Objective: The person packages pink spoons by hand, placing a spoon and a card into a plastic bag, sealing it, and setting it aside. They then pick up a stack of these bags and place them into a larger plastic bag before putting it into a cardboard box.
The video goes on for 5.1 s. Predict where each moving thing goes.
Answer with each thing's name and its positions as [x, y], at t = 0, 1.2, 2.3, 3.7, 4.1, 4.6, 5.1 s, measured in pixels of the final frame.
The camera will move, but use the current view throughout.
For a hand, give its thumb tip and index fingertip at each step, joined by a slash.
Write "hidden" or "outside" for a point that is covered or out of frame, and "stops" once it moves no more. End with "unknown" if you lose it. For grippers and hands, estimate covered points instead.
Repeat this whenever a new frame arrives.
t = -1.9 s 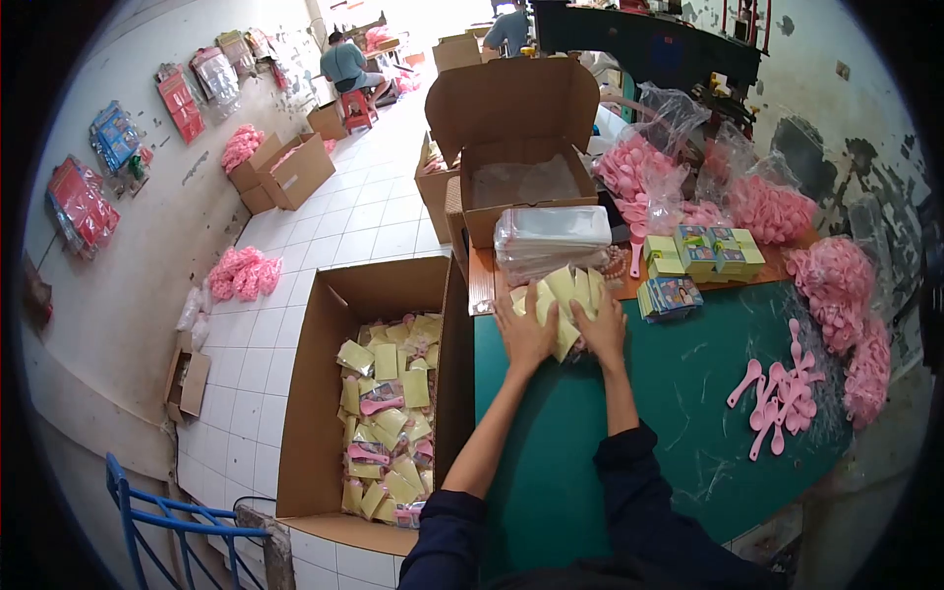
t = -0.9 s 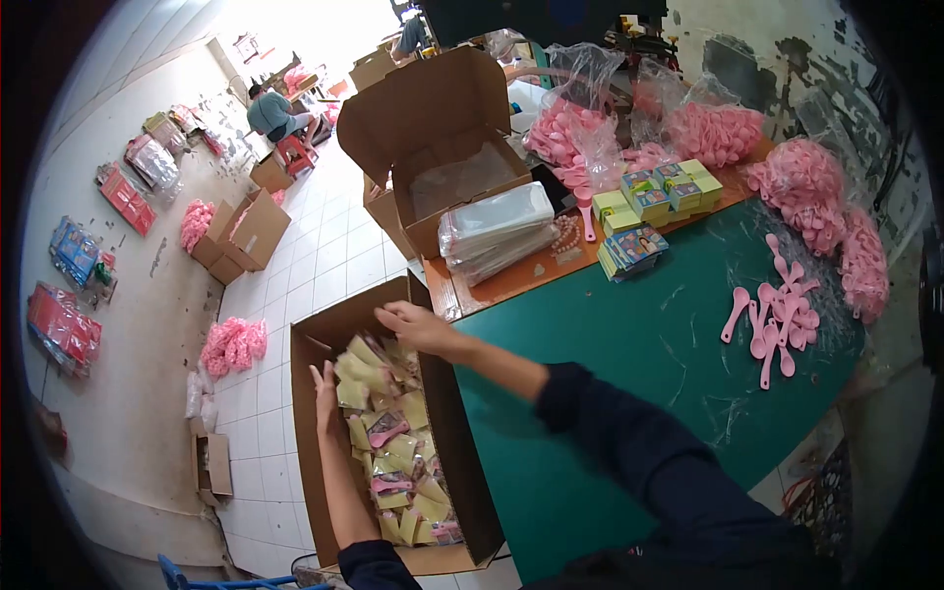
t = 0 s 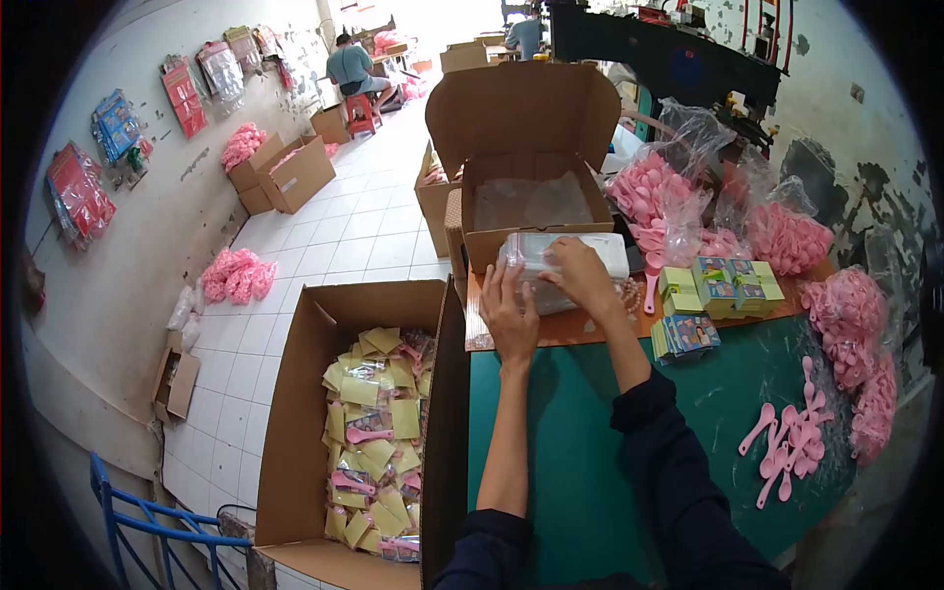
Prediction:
small stack of clear plastic bags: [566, 254] [562, 256] [563, 255] [565, 255] [564, 254] [561, 254] [587, 220]
left hand: [525, 287]/[519, 270] [521, 293]/[513, 272] [523, 282]/[510, 264] [518, 257]/[506, 250] [517, 253]/[506, 255] [517, 233]/[512, 243] [569, 227]/[575, 194]
right hand: [542, 278]/[549, 256] [532, 258]/[550, 255] [540, 249]/[552, 253] [541, 249]/[554, 250] [541, 247]/[555, 250] [536, 249]/[550, 244] [596, 199]/[588, 199]

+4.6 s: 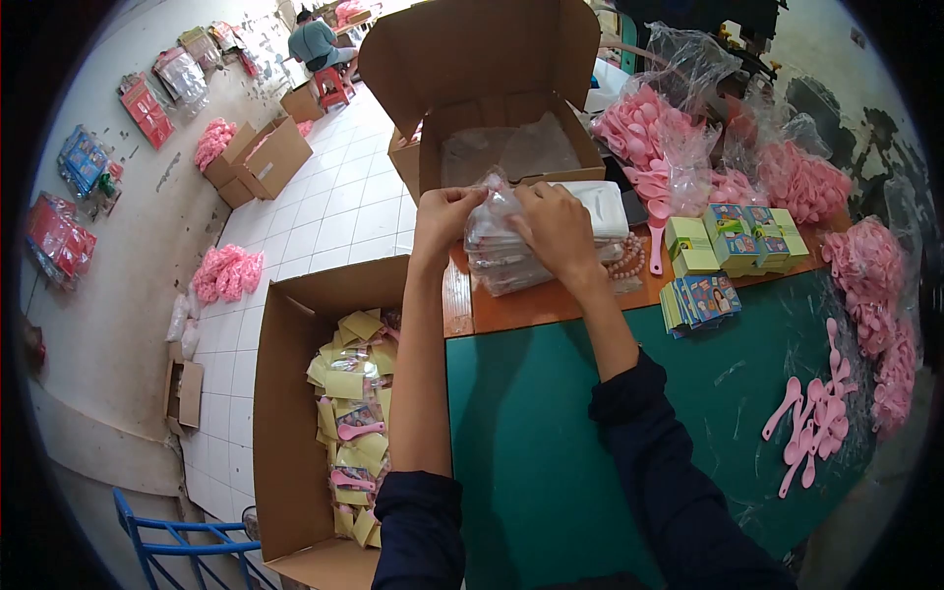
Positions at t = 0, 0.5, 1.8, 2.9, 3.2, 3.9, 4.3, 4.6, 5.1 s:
small stack of clear plastic bags: [543, 211] [566, 167] [586, 446] [605, 574] stops
left hand: [483, 192]/[480, 204] [542, 180]/[543, 134] [513, 539]/[435, 432] [538, 359]/[518, 331] [472, 235]/[454, 231] [480, 239]/[464, 228] [479, 240]/[464, 230] [479, 240]/[465, 230] [478, 243]/[469, 237]
right hand: [507, 210]/[525, 201] [574, 138]/[564, 139] [666, 477]/[627, 442] [669, 409]/[675, 378] [520, 245]/[524, 228] [506, 216]/[513, 204] [499, 232]/[517, 217] [504, 231]/[515, 219] [505, 214]/[522, 207]

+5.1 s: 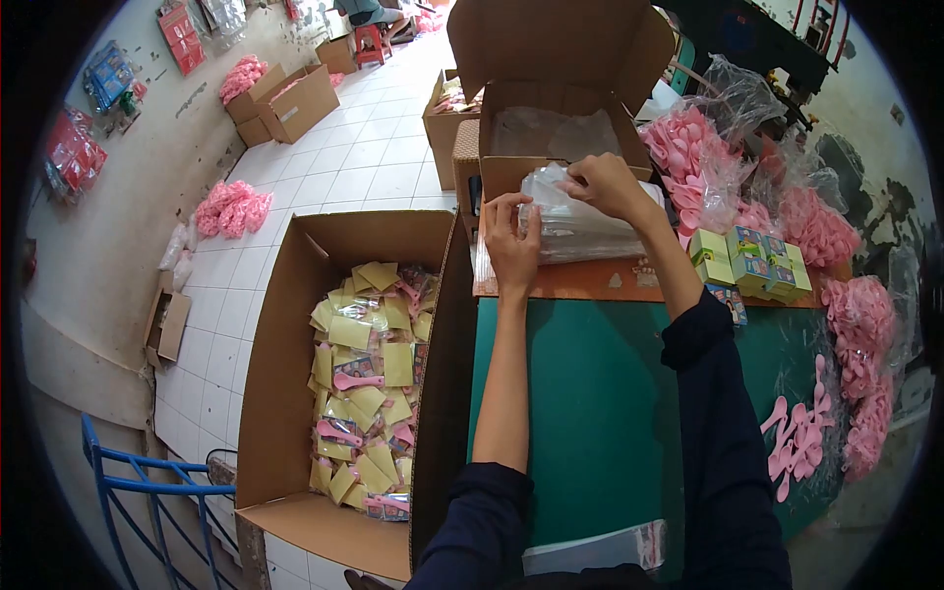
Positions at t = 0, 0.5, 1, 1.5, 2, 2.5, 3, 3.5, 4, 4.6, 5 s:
small stack of clear plastic bags: [587, 201] [593, 199] [590, 195] [720, 245] [630, 490] [597, 547] [588, 550] stops
left hand: [535, 210]/[527, 203] [536, 208]/[526, 206] [533, 208]/[524, 203] [702, 230]/[690, 171] [607, 530]/[604, 507] [557, 570]/[549, 550] [632, 416]/[625, 376] [632, 233]/[633, 205] [652, 226]/[633, 199] [643, 217]/[642, 196] [646, 233]/[640, 205]
right hand: [562, 189]/[577, 187] [558, 199]/[567, 190] [565, 184]/[578, 177] [718, 219]/[719, 209] [703, 531]/[704, 506] [657, 552]/[666, 529] [688, 289]/[677, 294] [665, 224]/[648, 225] [663, 203]/[640, 195] [655, 234]/[663, 210] [653, 231]/[654, 218]

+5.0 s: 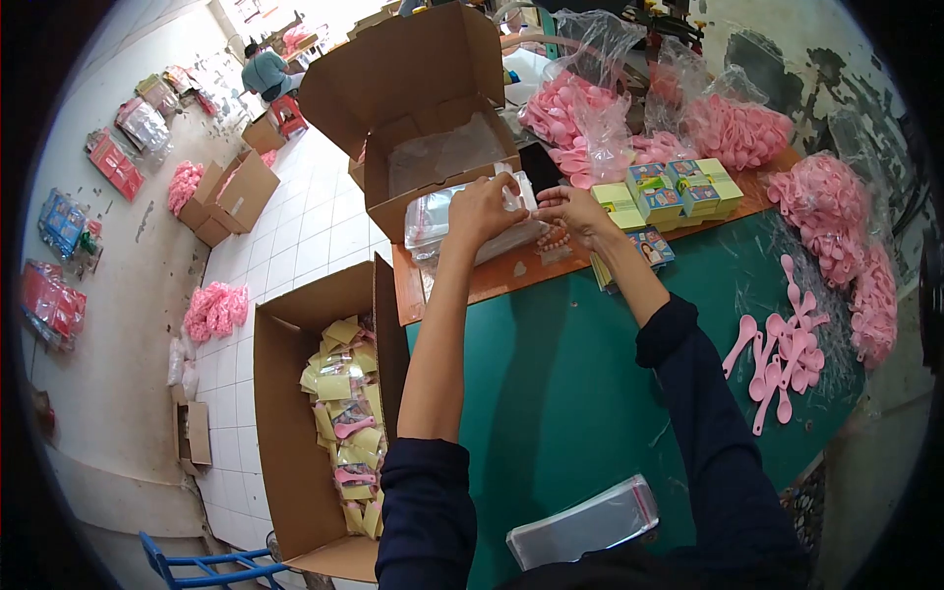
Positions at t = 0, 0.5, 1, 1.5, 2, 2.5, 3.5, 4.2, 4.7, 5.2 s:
small stack of clear plastic bags: [468, 206] [467, 206] [468, 206] [425, 186] [450, 349] [603, 582] [581, 539] stops
pink plastic spoon: [739, 342] [739, 342] [739, 342] [739, 342] [739, 342] [739, 342] [739, 342] [739, 342] [734, 345] [713, 430]
left hand: [525, 217]/[511, 194] [526, 209]/[508, 192] [510, 205]/[500, 192] [420, 165]/[416, 154] [343, 396]/[347, 336] outside [511, 579]/[477, 559] [566, 566]/[562, 517] [604, 523]/[597, 498] [608, 509]/[601, 500]
right hand: [535, 211]/[537, 198] [519, 199]/[532, 179] [520, 194]/[533, 175] [518, 205]/[532, 184] [586, 336]/[464, 375] [661, 566]/[557, 519] [637, 531]/[661, 478] [630, 543]/[599, 504] [735, 367]/[721, 357] [731, 431]/[731, 415]

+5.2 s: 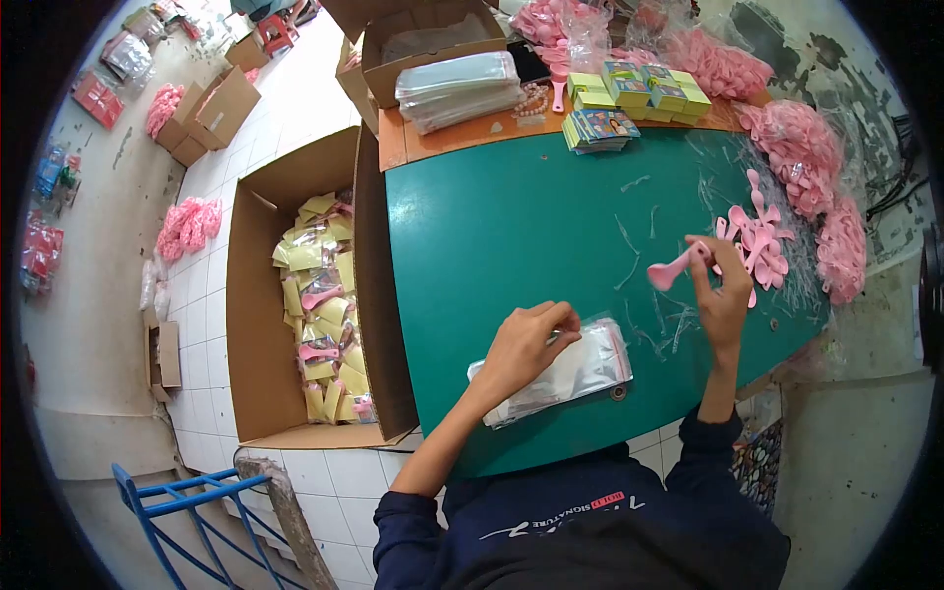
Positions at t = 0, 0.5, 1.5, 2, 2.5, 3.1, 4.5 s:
pink plastic spoon: [679, 265] [628, 301] [484, 249] [491, 255] [545, 274] [552, 249] [525, 249]
clear plastic bag: [558, 363] [548, 339] [481, 219] [496, 232] [548, 258] [560, 228] [512, 235]
picture card with yellow back: [605, 125] [605, 125] [605, 127] [586, 174] [570, 244] [549, 220] [511, 220]
left hand: [577, 336]/[569, 324] [564, 325]/[558, 296] [469, 165]/[508, 180] [506, 181]/[529, 196] [570, 239]/[552, 186] [504, 245]/[491, 164] [503, 269]/[491, 244]
right hand: [696, 253]/[695, 238] [662, 283]/[674, 260] [623, 115]/[632, 118] [616, 167]/[617, 158] [570, 246]/[570, 229] [586, 223]/[595, 220] [571, 280]/[575, 270]

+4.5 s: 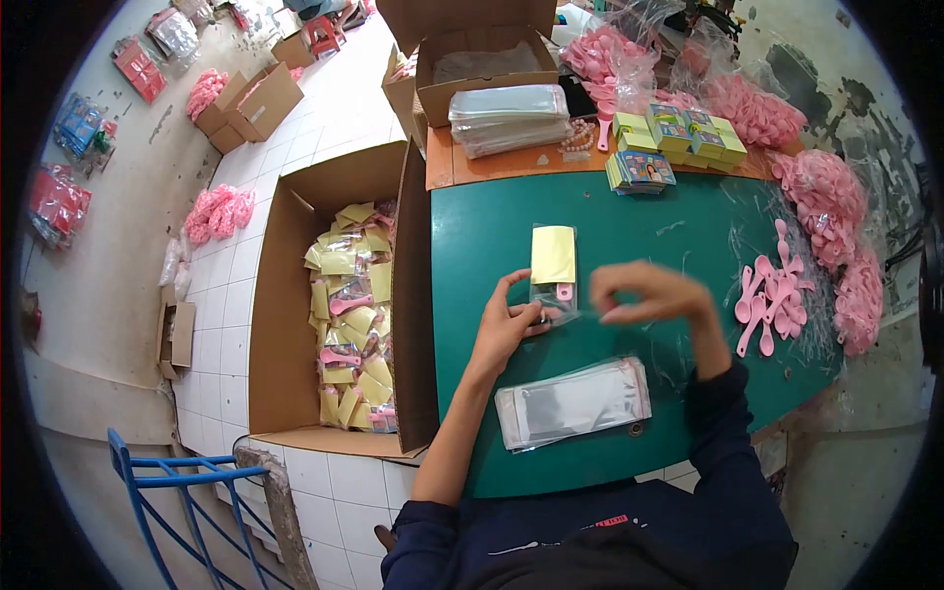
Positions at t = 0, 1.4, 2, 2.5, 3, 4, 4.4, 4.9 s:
pink plastic spoon: [563, 283] [572, 287] [562, 275] [542, 215] stops
clear plastic bag: [553, 268] [554, 268] [541, 254] [511, 215] stops
picture card with yellow back: [553, 254] [553, 259] [541, 247] [505, 213] stops
pink plastic spoon: [746, 295] [746, 295] [746, 295] [740, 291] [763, 281] [666, 344] [656, 334] [652, 255]
clear plastic bag: hidden hidden hidden [580, 400] [581, 397] [583, 394] [590, 376] [629, 281]
left hand: [542, 300]/[531, 275] [545, 299]/[536, 295] [536, 284]/[531, 260] [601, 381]/[596, 363] [609, 378]/[605, 360] [596, 367]/[586, 350] [607, 353]/[610, 325] [625, 229]/[639, 216]
right hand: [607, 318]/[612, 309] [583, 285]/[587, 289] [598, 288]/[592, 269] [741, 299]/[747, 297] [766, 289]/[755, 264] [691, 326]/[693, 305] [678, 312]/[695, 287] [667, 227]/[694, 201]

